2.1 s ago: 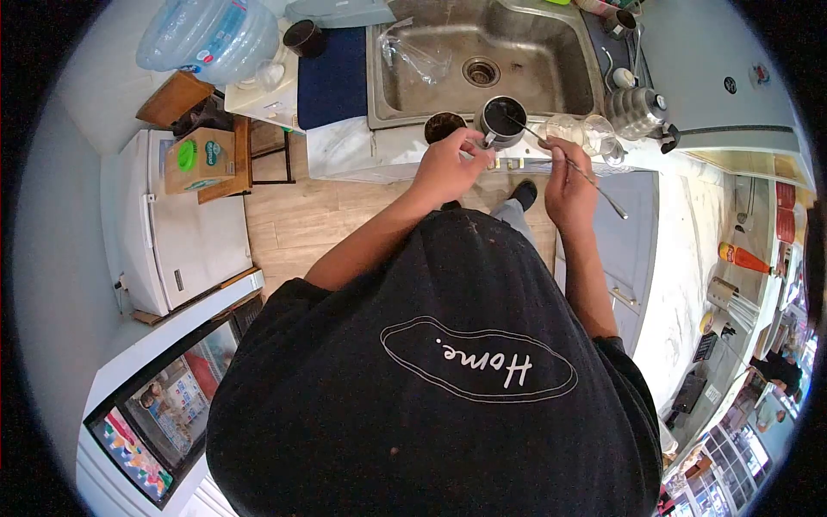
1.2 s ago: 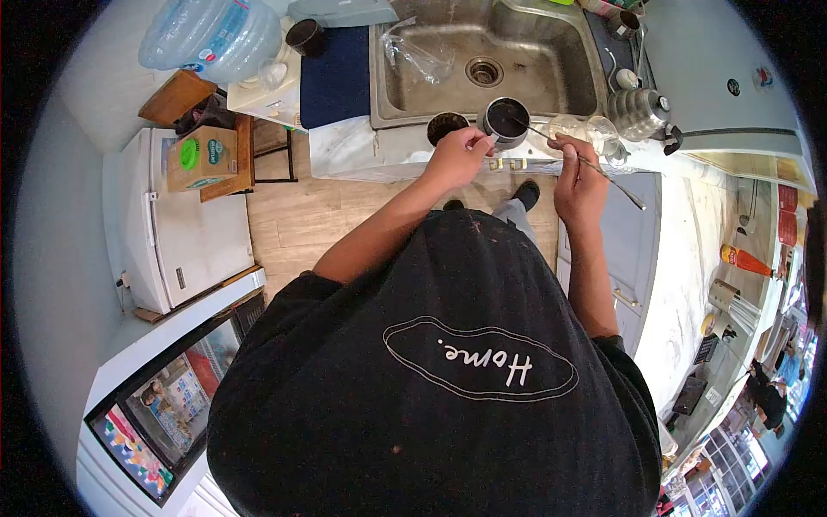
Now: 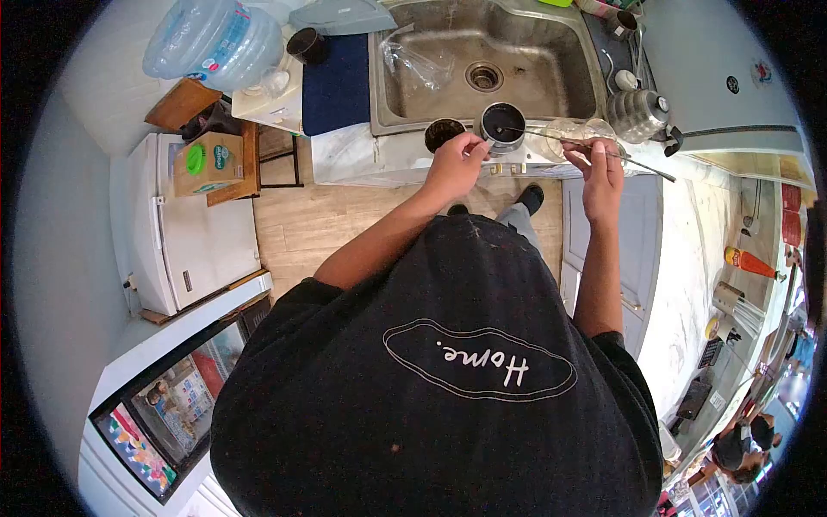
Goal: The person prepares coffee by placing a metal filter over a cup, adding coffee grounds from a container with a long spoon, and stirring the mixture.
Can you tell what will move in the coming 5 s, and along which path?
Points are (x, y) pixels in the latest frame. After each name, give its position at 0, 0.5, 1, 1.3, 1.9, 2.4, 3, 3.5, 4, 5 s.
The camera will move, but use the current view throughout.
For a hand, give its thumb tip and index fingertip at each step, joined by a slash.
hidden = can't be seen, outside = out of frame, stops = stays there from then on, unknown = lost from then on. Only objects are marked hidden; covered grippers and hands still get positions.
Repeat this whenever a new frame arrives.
long metal bar spoon: (589, 146) (588, 147) (582, 146) (578, 151) (570, 157) (578, 158) (587, 159) (658, 179) (678, 195) (660, 186)
round metal filter press insert: hidden hidden (500, 126) (502, 124) (505, 121) (512, 118) (520, 114) (606, 128) (639, 158) (619, 155)
left hand: (485, 146)/(485, 149) (483, 146)/(483, 149) (484, 145)/(483, 149) (485, 145)/(484, 150) (485, 145)/(483, 149) (487, 151)/(481, 149) (466, 154)/(462, 150) (540, 168)/(534, 159) (620, 188)/(613, 178) (623, 187)/(616, 177)
right hand: (598, 142)/(582, 142) (600, 142)/(583, 142) (594, 140)/(579, 142) (595, 150)/(581, 150) (593, 164)/(578, 158) unknown

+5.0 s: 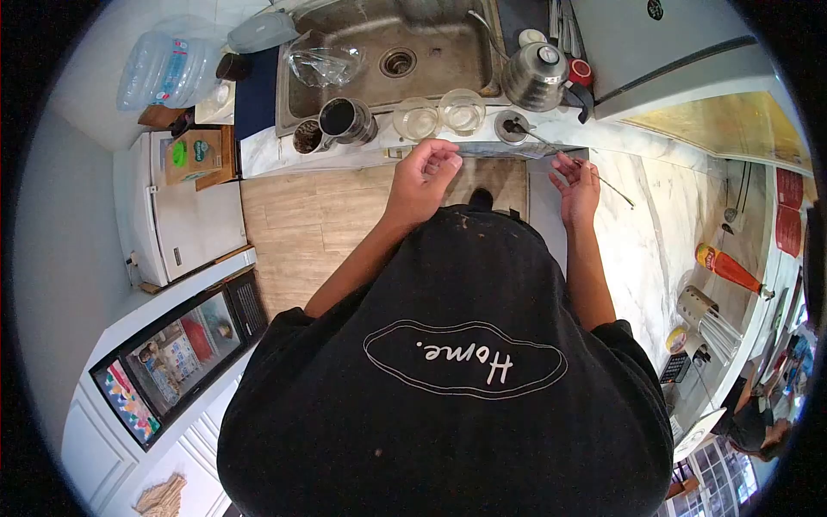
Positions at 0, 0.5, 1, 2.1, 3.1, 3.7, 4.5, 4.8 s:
long metal bar spoon: (574, 160) (588, 176) (590, 152) (358, 152) (339, 173) stops
left hand: (457, 162)/(454, 151) (467, 164)/(465, 154) (422, 154)/(420, 145) (319, 148)/(323, 140) (324, 146)/(327, 143) stops
right hand: (587, 161)/(575, 159) (602, 179)/(590, 176) (611, 158)/(595, 150) (349, 143)/(352, 141) (332, 159)/(328, 151) (335, 160)/(332, 155) stops

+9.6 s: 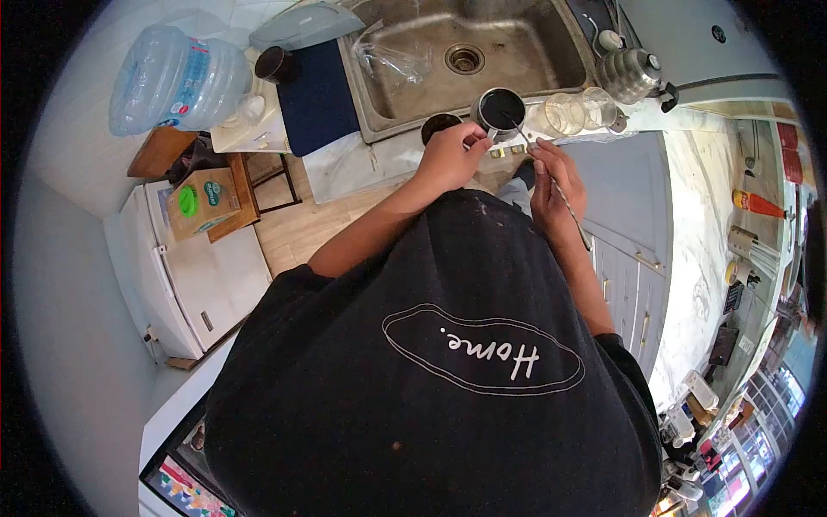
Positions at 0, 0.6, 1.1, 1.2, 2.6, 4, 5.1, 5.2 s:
long metal bar spoon: (553, 180) (552, 181) (554, 180) (554, 180) (560, 169) (567, 156) (572, 152) (574, 153)
right hand: (534, 162)/(535, 152) (536, 164)/(536, 155) (536, 164)/(537, 154) (535, 163)/(536, 154) (552, 152)/(547, 145) (551, 147)/(548, 141) (557, 137)/(554, 133) (557, 140)/(554, 135)

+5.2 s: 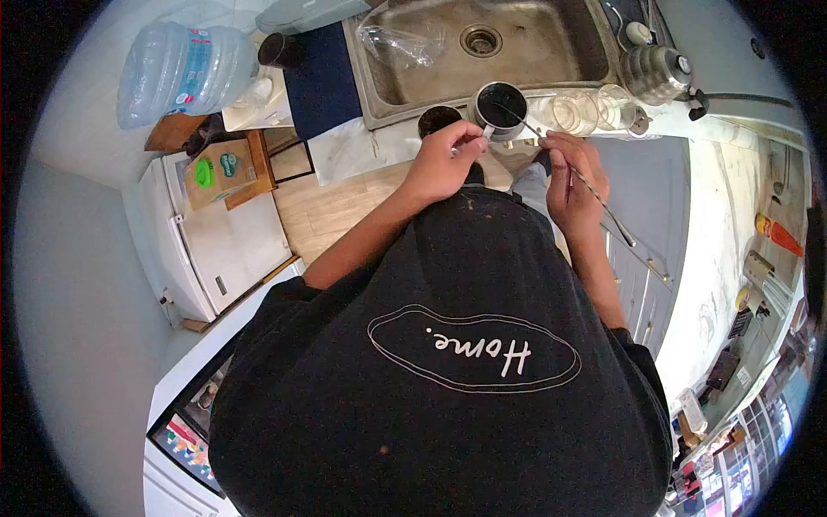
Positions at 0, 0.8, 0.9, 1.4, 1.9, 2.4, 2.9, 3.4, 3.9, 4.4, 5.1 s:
right hand: (552, 148)/(550, 142) (550, 156)/(545, 151) stops

